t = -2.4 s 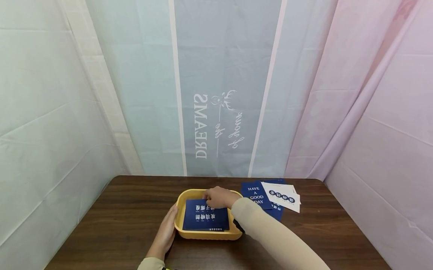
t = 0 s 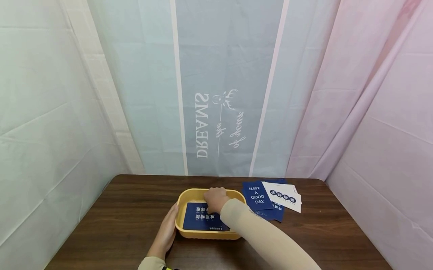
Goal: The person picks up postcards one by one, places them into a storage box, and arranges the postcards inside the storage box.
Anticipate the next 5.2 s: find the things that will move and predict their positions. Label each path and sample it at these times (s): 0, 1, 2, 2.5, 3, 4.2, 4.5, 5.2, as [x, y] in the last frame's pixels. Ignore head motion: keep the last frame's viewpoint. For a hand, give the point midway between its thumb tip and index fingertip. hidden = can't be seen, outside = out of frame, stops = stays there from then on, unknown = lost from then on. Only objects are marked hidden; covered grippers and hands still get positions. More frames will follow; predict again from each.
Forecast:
blue HAVE A GOOD DAY postcard: [257, 195] [257, 195] [257, 195] [258, 192] [257, 193] [255, 187] [253, 179] [238, 183]
right hand: [212, 210] [231, 189] [267, 197] [268, 195] [267, 198] [267, 180] [265, 170] [244, 170]

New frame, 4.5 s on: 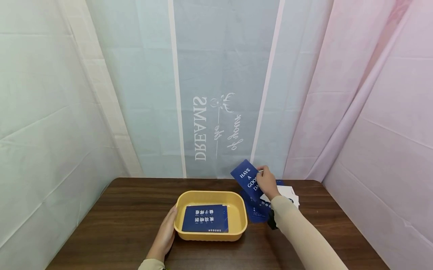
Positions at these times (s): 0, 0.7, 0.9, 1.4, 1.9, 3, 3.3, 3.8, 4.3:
blue HAVE A GOOD DAY postcard: [250, 180] [235, 183] [225, 188] [217, 202] [219, 219] stops
right hand: [263, 172] [242, 172] [232, 178] [221, 192] [222, 210] [222, 219] [223, 219] [222, 216] [226, 198]

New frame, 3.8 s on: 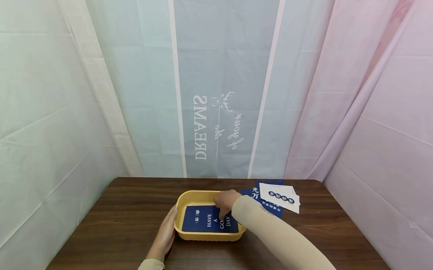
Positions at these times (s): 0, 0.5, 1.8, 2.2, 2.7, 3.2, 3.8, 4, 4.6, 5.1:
white postcard with four blue circles: [281, 197] [281, 197] [281, 197] [279, 196] [280, 196] [280, 198] [280, 198] [280, 196] [276, 192] [255, 192]
right hand: [223, 215] [226, 197] [279, 195] [283, 198] [283, 198] [284, 201] [289, 192] [290, 189] [283, 184] [258, 183]

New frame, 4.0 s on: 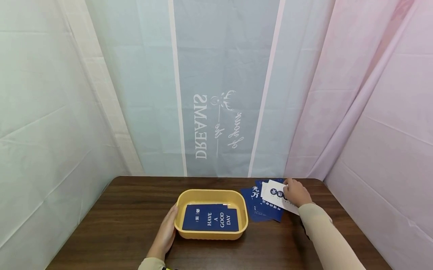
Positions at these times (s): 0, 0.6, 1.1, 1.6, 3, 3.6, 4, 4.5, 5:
white postcard with four blue circles: [281, 196] [276, 192] [256, 193] [234, 198] [219, 213] stops
right hand: [291, 188] [283, 183] [259, 182] [236, 188] [223, 206] stops

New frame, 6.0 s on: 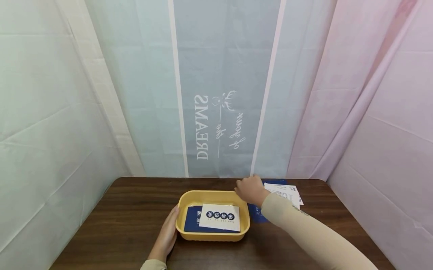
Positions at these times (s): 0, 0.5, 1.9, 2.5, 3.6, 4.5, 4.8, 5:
white Good Luck postcard: [283, 194] [283, 194] [280, 196] [280, 200] [279, 194] [256, 184] [247, 189] [240, 196]
right hand: [244, 192] [272, 189] [281, 196] [284, 199] [283, 185] [256, 176] [247, 180] [240, 185]

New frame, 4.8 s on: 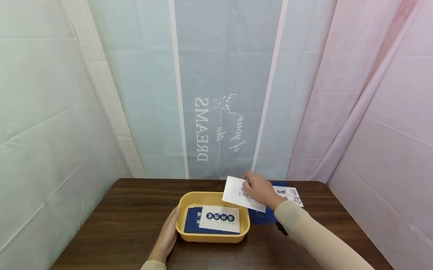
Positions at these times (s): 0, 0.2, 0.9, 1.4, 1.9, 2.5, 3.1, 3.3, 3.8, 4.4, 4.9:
white Good Luck postcard: [244, 194] [238, 199] [215, 215] [207, 221] [206, 223] stops
right hand: [247, 183] [239, 188] [214, 204] [206, 214] [206, 221] [207, 224] [207, 223] [207, 219] [219, 202] [254, 193] [276, 195]

